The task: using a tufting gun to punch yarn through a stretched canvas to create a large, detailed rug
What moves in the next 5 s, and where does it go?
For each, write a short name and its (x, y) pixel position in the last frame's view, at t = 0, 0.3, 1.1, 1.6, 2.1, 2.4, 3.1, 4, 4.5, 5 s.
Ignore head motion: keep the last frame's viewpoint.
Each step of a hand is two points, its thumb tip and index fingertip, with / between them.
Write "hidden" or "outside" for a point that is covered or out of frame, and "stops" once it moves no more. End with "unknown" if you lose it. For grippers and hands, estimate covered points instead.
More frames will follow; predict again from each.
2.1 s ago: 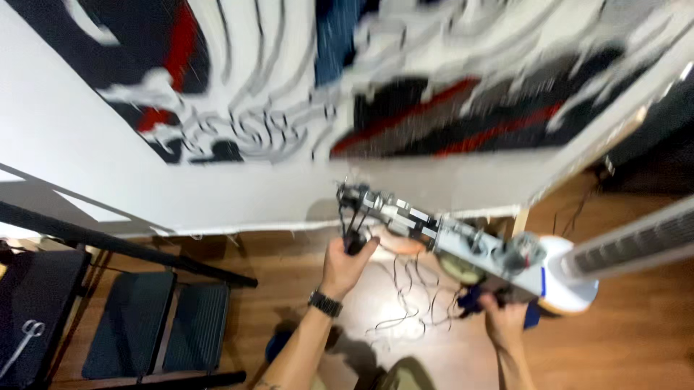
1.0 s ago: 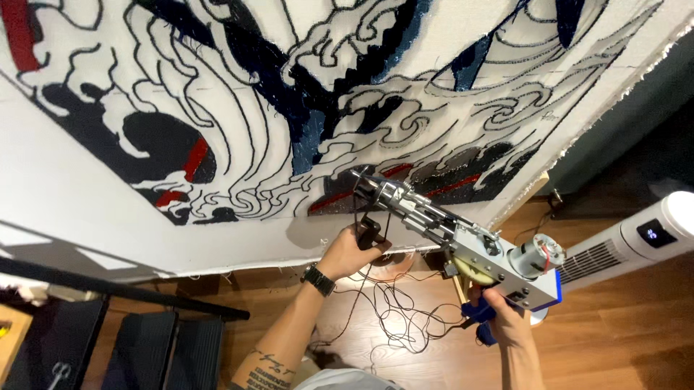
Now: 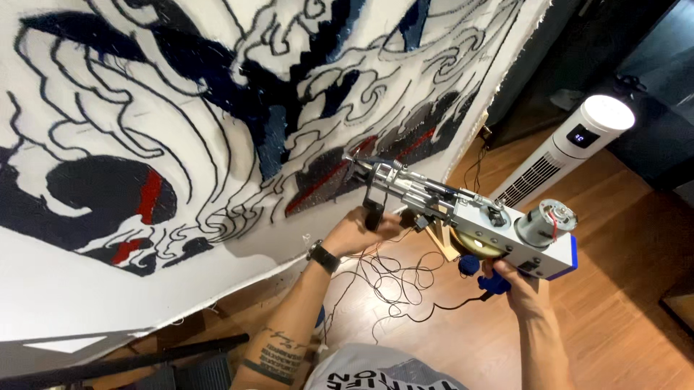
silver and blue tufting gun: (477, 222) (507, 221) (575, 212) (571, 199) (560, 177) (554, 168) (533, 165) (547, 164) (541, 165) (536, 167)
left hand: (397, 233)/(393, 229) (417, 210)/(405, 203) (478, 216)/(473, 216) (482, 198)/(472, 198) (463, 182)/(458, 182) (456, 186)/(451, 188) (439, 199)/(439, 199) (455, 160)/(451, 166) (450, 168)/(444, 175) (442, 175)/(436, 185)
right hand: (487, 253)/(499, 246) (527, 261)/(526, 248) (593, 255)/(581, 242) (584, 241)/(578, 223) (571, 218)/(571, 208) (569, 213)/(572, 195) (553, 209)/(554, 195) (562, 207)/(561, 197) (560, 209)/(558, 202) (554, 211)/(555, 199)

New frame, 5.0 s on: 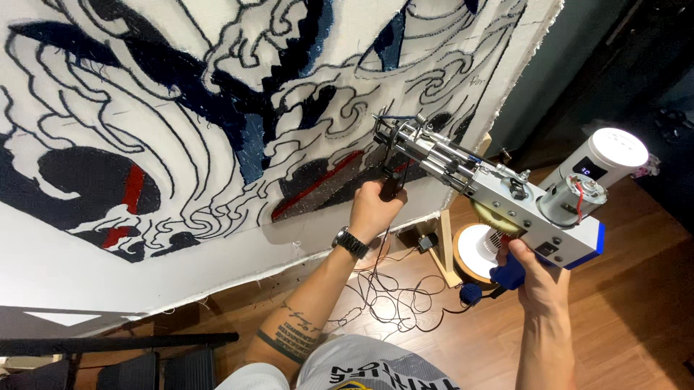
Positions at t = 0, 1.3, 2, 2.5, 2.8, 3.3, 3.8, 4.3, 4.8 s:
silver and blue tufting gun: (499, 194) (496, 194) (493, 188) (447, 188) (422, 167) (404, 159) (414, 155) (420, 123) (413, 114)
left hand: (403, 193)/(399, 202) (397, 203)/(391, 208) (404, 197)/(385, 193) (381, 173)/(377, 170) (366, 152)/(360, 148) (354, 145)/(351, 144) (352, 143)/(328, 169) (351, 147)/(347, 168) (348, 140)/(346, 160)
right hand: (514, 242)/(521, 230) (512, 244)/(515, 242) (506, 235)/(514, 229) (448, 246)/(450, 252) (408, 218)/(410, 232) (386, 217)/(383, 204) (419, 209)/(419, 205) (447, 139)/(444, 155) (438, 128)/(437, 147)

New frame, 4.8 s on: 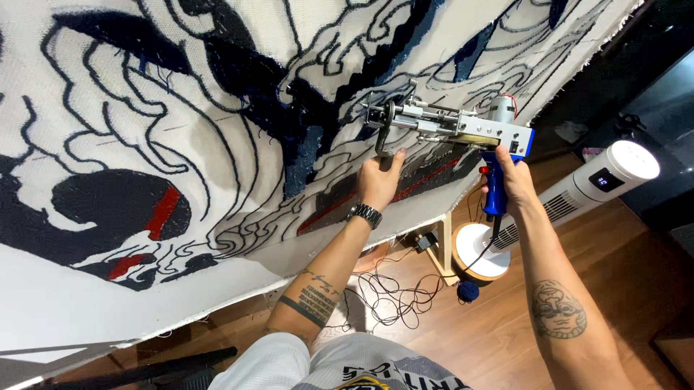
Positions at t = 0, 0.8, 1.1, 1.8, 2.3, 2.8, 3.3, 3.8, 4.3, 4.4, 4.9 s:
silver and blue tufting gun: (473, 128) (511, 153) (516, 159) (521, 164) (525, 165) (529, 166) (531, 171) (539, 187) (547, 184) (546, 181) (540, 174)
left hand: (404, 153)/(396, 174) (424, 160)/(407, 158) (428, 163)/(413, 178) (430, 164)/(420, 179) (429, 165)/(417, 178) (430, 168)/(419, 174) (443, 175)/(428, 164) (447, 187)/(441, 183) (449, 179)/(445, 176) (449, 175)/(442, 169) (444, 161)/(437, 163)
right hand: (497, 143)/(489, 161) (537, 188)/(542, 181) (543, 195)/(548, 189) (548, 202)/(549, 196) (547, 200)/(543, 202) (550, 202)/(549, 203) (574, 227)/(546, 214) (568, 232)/(553, 239) (575, 242)/(556, 231) (566, 243)/(556, 240) (547, 239)/(559, 248)

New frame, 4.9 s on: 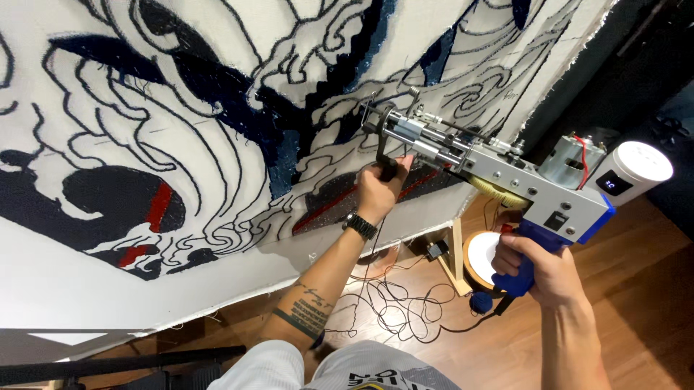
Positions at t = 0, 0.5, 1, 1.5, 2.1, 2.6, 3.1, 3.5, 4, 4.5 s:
silver and blue tufting gun: (499, 173) (492, 176) (469, 164) (456, 158) (432, 159) (418, 158) (421, 155) (423, 153) (426, 158) (425, 151)
left hand: (410, 162)/(408, 165) (407, 163)/(405, 168) (395, 154)/(392, 154) (390, 149)/(387, 150) (376, 135)/(375, 145) (366, 132)/(367, 137) (370, 130)/(371, 140) (370, 130)/(372, 133) (371, 131)/(372, 129) (370, 125)/(371, 127)
right hand: (504, 237)/(516, 247) (494, 237)/(490, 233) (469, 227)/(467, 216) (456, 223)/(458, 210) (421, 215)/(419, 208) (411, 209)/(409, 216) (412, 208)/(406, 198) (412, 198)/(412, 206) (421, 200)/(422, 215) (418, 204)/(412, 196)

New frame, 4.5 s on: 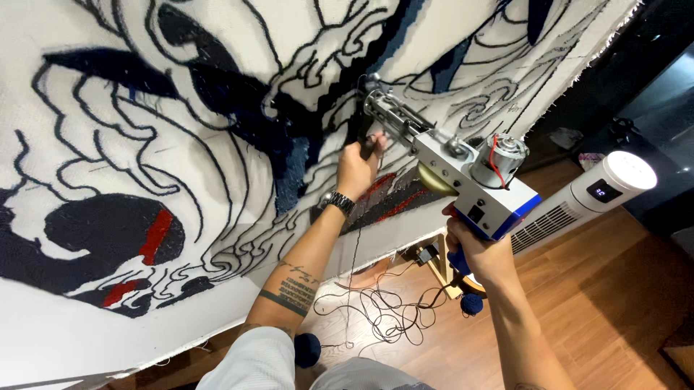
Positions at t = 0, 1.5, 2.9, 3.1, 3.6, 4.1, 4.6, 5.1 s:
silver and blue tufting gun: (449, 165) (509, 199) (489, 175) (490, 175) (483, 165) (462, 160) (450, 160) (447, 158)
left hand: (386, 138)/(383, 140) (430, 182)/(433, 184) (413, 182)/(408, 183) (417, 177)/(419, 183) (409, 167)/(421, 174) (397, 154)/(399, 144) (394, 145)/(391, 140) (389, 140)/(389, 139)
right hand: (451, 221)/(445, 212) (515, 259)/(521, 263) (501, 240)/(498, 222) (505, 239)/(500, 223) (499, 229)/(492, 211) (468, 221)/(464, 217) (443, 216)/(454, 208) (452, 220)/(445, 210)

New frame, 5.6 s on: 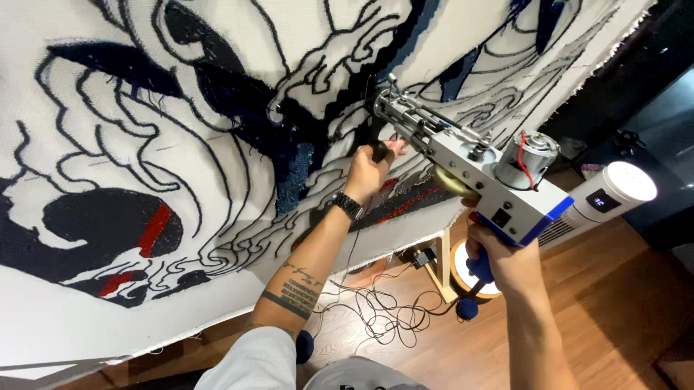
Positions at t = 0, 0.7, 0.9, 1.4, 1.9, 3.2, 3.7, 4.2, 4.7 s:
silver and blue tufting gun: (466, 166) (507, 199) (492, 187) (477, 173) (448, 168) (452, 160) (498, 185) (509, 189) (493, 180)
left hand: (405, 146)/(406, 148) (419, 175)/(426, 177) (412, 173)/(420, 177) (412, 164)/(408, 166) (403, 147)/(396, 143) (399, 136)/(398, 138) (418, 168)/(416, 172) (424, 173)/(422, 180) (416, 170)/(417, 181)
right hand: (466, 221)/(467, 225) (513, 265)/(506, 245) (500, 258)/(498, 235) (477, 231)/(481, 237) (458, 224)/(456, 226) (457, 220)/(457, 226) (505, 245)/(510, 253) (518, 257)/(522, 235) (505, 247)/(508, 222)

